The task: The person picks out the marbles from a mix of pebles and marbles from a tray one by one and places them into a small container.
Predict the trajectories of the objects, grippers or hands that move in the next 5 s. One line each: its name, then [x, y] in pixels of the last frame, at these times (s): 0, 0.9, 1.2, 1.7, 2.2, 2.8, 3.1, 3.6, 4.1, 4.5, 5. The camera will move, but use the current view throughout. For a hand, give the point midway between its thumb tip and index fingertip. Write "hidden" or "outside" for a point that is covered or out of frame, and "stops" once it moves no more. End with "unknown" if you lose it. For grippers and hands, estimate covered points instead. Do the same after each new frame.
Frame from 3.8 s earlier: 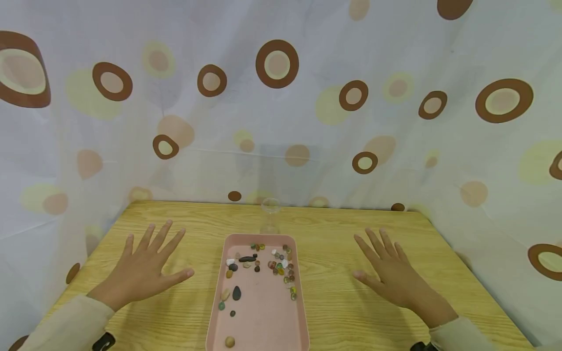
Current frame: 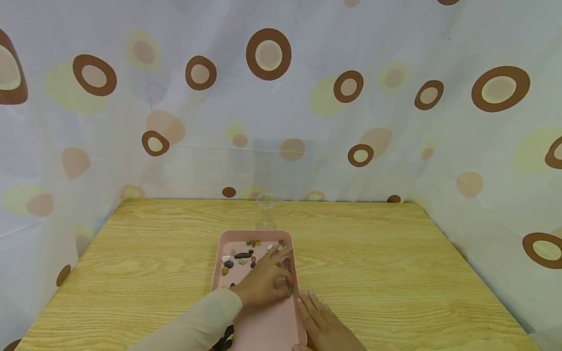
clear yellow-green marble: [291, 291] [289, 247] [278, 211] [265, 197] [266, 199] [265, 200] [265, 201] hidden hidden hidden hidden
left hand: [298, 286] [296, 246] [286, 211] [272, 197] [273, 199] [273, 200] [273, 201] [272, 206] [276, 204] [297, 242] [297, 272]

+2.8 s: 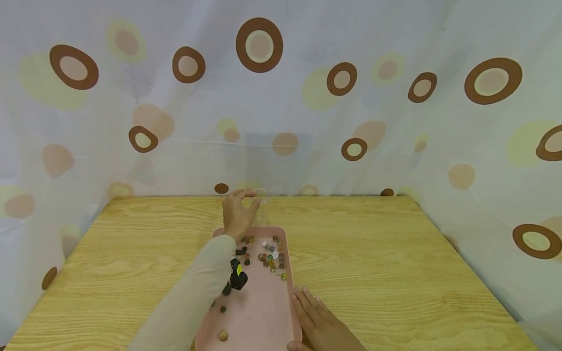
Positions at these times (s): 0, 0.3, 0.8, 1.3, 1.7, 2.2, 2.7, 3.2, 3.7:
yellow glass marble: [284, 276] [284, 276] [284, 276] [284, 276] [284, 276] [284, 276] [284, 276] [285, 276] [284, 251]
left hand: [266, 197] [266, 198] [266, 202] [269, 200] [291, 239] [292, 268] [291, 273] [291, 273] [290, 249]

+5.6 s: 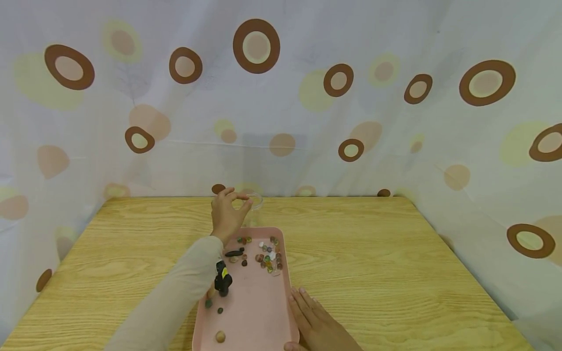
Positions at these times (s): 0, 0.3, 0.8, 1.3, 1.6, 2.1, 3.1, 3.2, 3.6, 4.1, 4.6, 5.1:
pale yellow glass marble: [270, 270] [270, 270] [270, 270] [270, 270] [270, 270] [270, 270] [271, 270] [271, 270] [274, 265] [267, 214] [254, 196] [254, 198]
left hand: [258, 199] [258, 199] [259, 198] [284, 225] [284, 258] [281, 268] [279, 267] [279, 268] [282, 263] [275, 215] [261, 196] [262, 198]

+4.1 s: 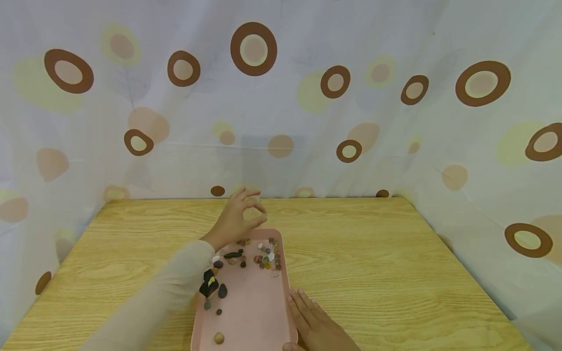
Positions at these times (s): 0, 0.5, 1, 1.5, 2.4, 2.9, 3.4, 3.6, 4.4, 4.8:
pale yellow glass marble: [265, 214] [252, 197] [253, 199] [253, 200] [253, 200] hidden hidden hidden hidden hidden
left hand: [273, 216] [259, 197] [260, 200] [260, 201] [261, 202] [268, 205] [287, 244] [287, 255] [286, 263] [286, 265]

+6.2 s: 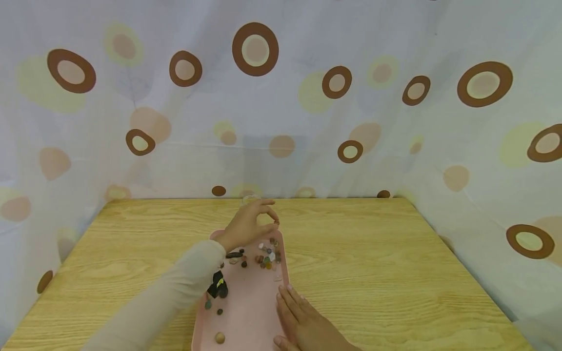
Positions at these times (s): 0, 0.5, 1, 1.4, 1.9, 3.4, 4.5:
clear glass marble: [278, 223] [263, 199] [255, 198] [256, 200] hidden hidden hidden
left hand: [284, 223] [271, 199] [263, 198] [263, 199] [263, 200] [289, 244] [287, 255]

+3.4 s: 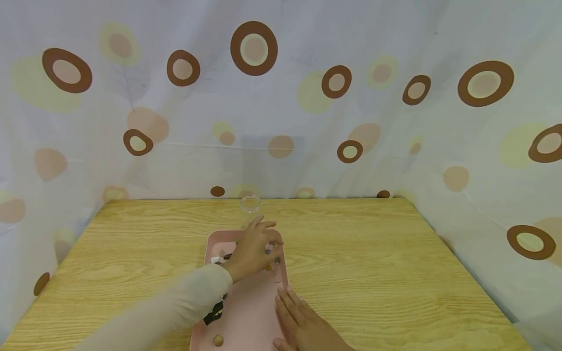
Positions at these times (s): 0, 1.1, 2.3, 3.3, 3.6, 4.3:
yellow-green glass marble: hidden [276, 265] [277, 217] [252, 199] stops
left hand: [288, 245] [286, 256] [281, 216] [259, 199] stops

